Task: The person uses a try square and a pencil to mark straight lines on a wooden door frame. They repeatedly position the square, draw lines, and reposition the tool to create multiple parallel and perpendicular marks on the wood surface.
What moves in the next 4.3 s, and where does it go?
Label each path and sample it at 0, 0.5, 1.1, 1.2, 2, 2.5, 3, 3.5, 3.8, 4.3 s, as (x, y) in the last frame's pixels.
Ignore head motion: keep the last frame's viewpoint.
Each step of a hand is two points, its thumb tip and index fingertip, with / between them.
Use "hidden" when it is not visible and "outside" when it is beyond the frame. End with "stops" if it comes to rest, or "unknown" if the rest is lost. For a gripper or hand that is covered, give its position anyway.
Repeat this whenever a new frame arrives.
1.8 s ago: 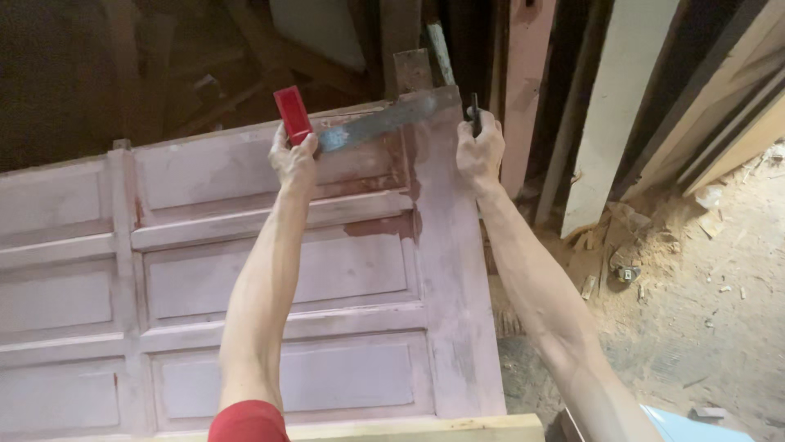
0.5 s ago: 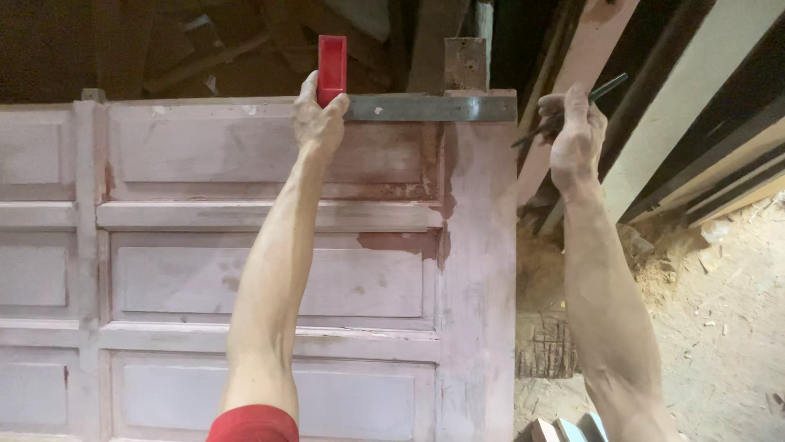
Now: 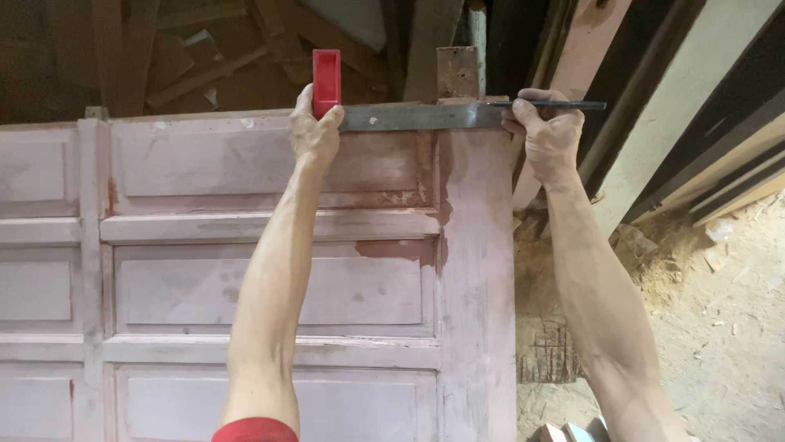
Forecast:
steel try square with red handle: (388, 118) (387, 118) (387, 119) (386, 120) (383, 313) outside outside outside outside outside
black pen-like pencil: (547, 104) (541, 103) (544, 104) (554, 113) outside outside outside outside outside outside
left hand: (338, 109)/(315, 82) (338, 111)/(312, 84) (338, 111)/(314, 84) (337, 111)/(315, 83) (325, 303)/(323, 287) outside outside outside outside outside
right hand: (518, 102)/(519, 96) (510, 100)/(511, 97) (514, 101)/(515, 98) (527, 105)/(527, 103) outside outside outside outside outside outside

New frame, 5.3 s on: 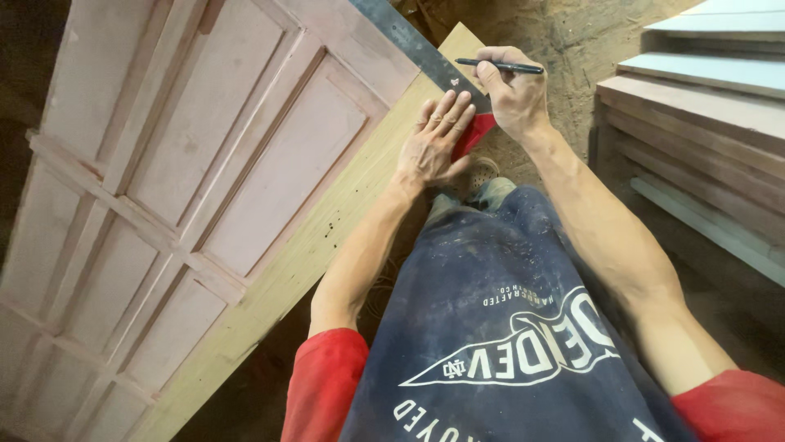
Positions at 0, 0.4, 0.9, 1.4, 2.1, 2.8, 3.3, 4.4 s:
steel try square with red handle: (439, 70) (442, 67) (448, 75) (436, 207) (422, 185) (415, 182) (416, 179) (407, 129)
black pen-like pencil: (500, 65) (475, 53) (572, 113) (551, 113) (526, 102) (577, 84) (521, 91) (475, 151)
left hand: (470, 158)/(469, 103) (473, 158)/(471, 102) (465, 154)/(473, 106) (415, 248)/(411, 239) (383, 238)/(345, 207) (385, 210)/(342, 201) (384, 206)/(343, 197) (421, 184)/(429, 181)
right hand: (483, 62)/(480, 55) (463, 53)/(460, 46) (554, 116)/(550, 121) (559, 87)/(545, 122) (497, 97)/(512, 102) (578, 69)/(558, 88) (498, 95)/(495, 94) (457, 171)/(466, 171)

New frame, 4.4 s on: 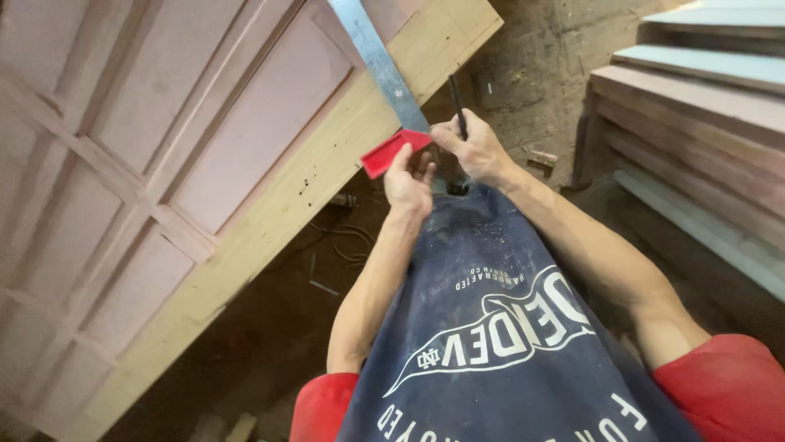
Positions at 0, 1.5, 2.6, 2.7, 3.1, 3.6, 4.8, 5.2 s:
steel try square with red handle: (391, 81) (422, 46) (435, 83) stops
black pen-like pencil: (459, 108) (522, 131) (536, 158) (537, 151) (532, 149) (520, 153) (493, 98) (495, 102)
left hand: (403, 145)/(412, 142) (406, 115)/(413, 91) (427, 103)/(413, 100) (427, 104)/(414, 100) (428, 106)/(415, 102) (428, 100)/(417, 89) stops
right hand: (440, 127)/(449, 129) (500, 125)/(500, 138) (533, 147)/(525, 156) (531, 141)/(523, 150) (526, 139)/(517, 149) (525, 144)/(504, 150) (491, 89)/(484, 89) (493, 91)/(486, 92)

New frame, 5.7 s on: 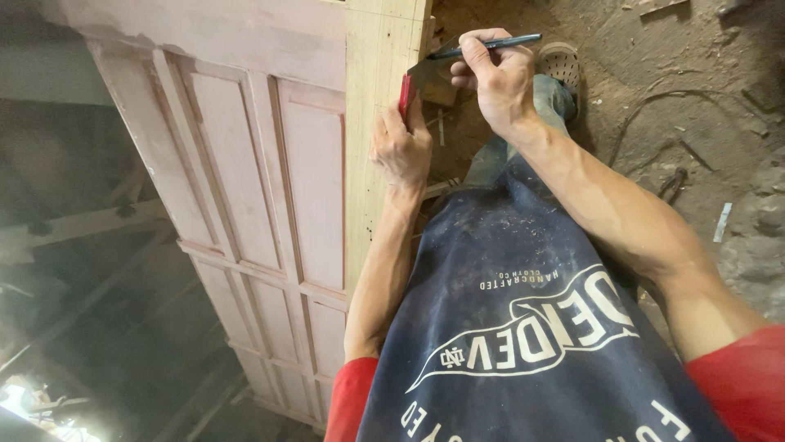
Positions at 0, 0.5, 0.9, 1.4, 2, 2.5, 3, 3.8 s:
steel try square with red handle: (417, 72) (413, 71) (416, 72) (415, 73) (415, 74) (414, 71) (417, 71) (380, 47)
black pen-like pencil: (486, 45) (480, 29) (499, 34) (489, 38) (483, 40) (475, 19) (519, 54) (504, 55)
left hand: (414, 98)/(401, 98) (414, 97)/(403, 97) (414, 99)/(401, 96) (413, 100)/(401, 94) (412, 101)/(402, 97) (413, 100)/(402, 97) (412, 98)/(402, 94) (463, 116)/(439, 101)
right hand: (469, 40)/(464, 42) (471, 20)/(465, 34) (485, 24)/(479, 34) (473, 30)/(469, 37) (469, 33)/(465, 41) (485, 7)/(471, 26) (507, 60)/(497, 81) (457, 93)/(490, 93)

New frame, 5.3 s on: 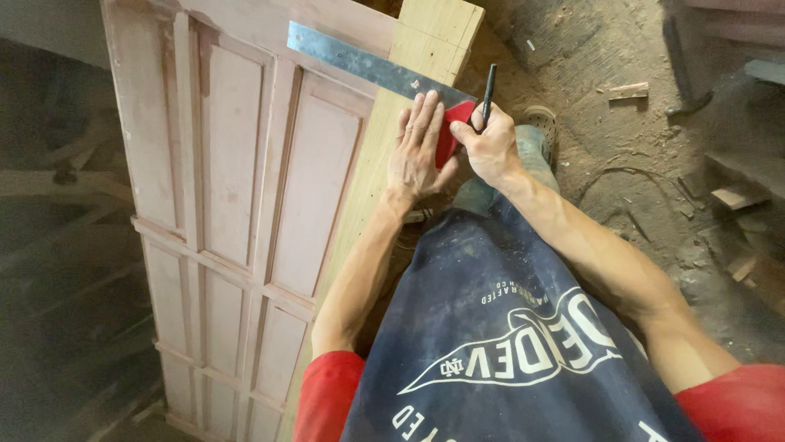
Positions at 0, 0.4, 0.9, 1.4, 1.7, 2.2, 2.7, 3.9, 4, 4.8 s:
steel try square with red handle: (402, 80) (403, 80) (403, 77) (411, 74) (418, 70) (424, 74) (412, 121) (423, 100) (419, 102) (406, 99)
black pen-like pencil: (488, 97) (491, 97) (508, 73) (470, 75) (464, 52) (512, 76) (505, 114) (519, 107) (514, 108) (507, 103)
left hand: (454, 156)/(435, 102) (459, 155)/(438, 102) (458, 155)/(441, 99) (466, 152)/(446, 96) (468, 152)/(451, 94) (445, 140)/(399, 104) (426, 171)/(385, 144) (470, 175)/(427, 132) (469, 174)/(426, 130) (443, 147)/(399, 126)
right hand: (453, 124)/(478, 129) (456, 124)/(481, 131) (492, 86)/(493, 98) (459, 70)/(457, 67) (456, 56)/(454, 53) (480, 97)/(506, 89) (469, 138)/(493, 135) (481, 129)/(504, 131) (476, 131)/(500, 133) (462, 133)/(492, 132)

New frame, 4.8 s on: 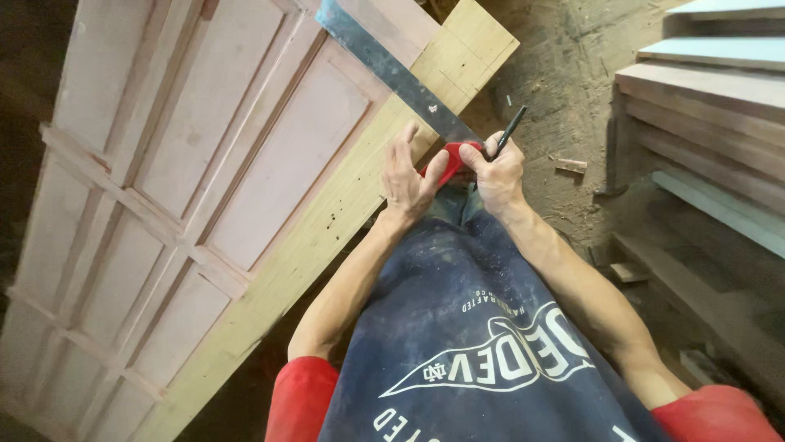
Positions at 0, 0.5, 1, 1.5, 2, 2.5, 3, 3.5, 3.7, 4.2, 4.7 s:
steel try square with red handle: (421, 98) (440, 125) (434, 158) (436, 156) (435, 159) (435, 157) (411, 97) (428, 70) (430, 70) (434, 67) (436, 68)
black pen-like pencil: (508, 133) (492, 151) (583, 103) (601, 49) (525, 60) (522, 61) (515, 125) (496, 119) (499, 117) (522, 78) (528, 67)
left hand: (445, 152)/(410, 120) (440, 155)/(420, 127) (437, 173)/(424, 149) (435, 172)/(424, 148) (437, 171)/(425, 148) (437, 172)/(424, 150) (425, 89)/(414, 107) (450, 169)/(455, 110) (449, 159)/(455, 106) (458, 160)/(462, 104) (464, 162)/(464, 105)
right hand: (461, 146)/(488, 154) (467, 178)/(489, 164) (558, 101)/(574, 108) (608, 26)/(579, 50) (500, 70)/(499, 68) (498, 66)/(497, 66) (481, 151)/(497, 152) (463, 138)/(481, 147) (464, 137)/(484, 146) (505, 79)/(503, 79) (502, 65)/(498, 64)

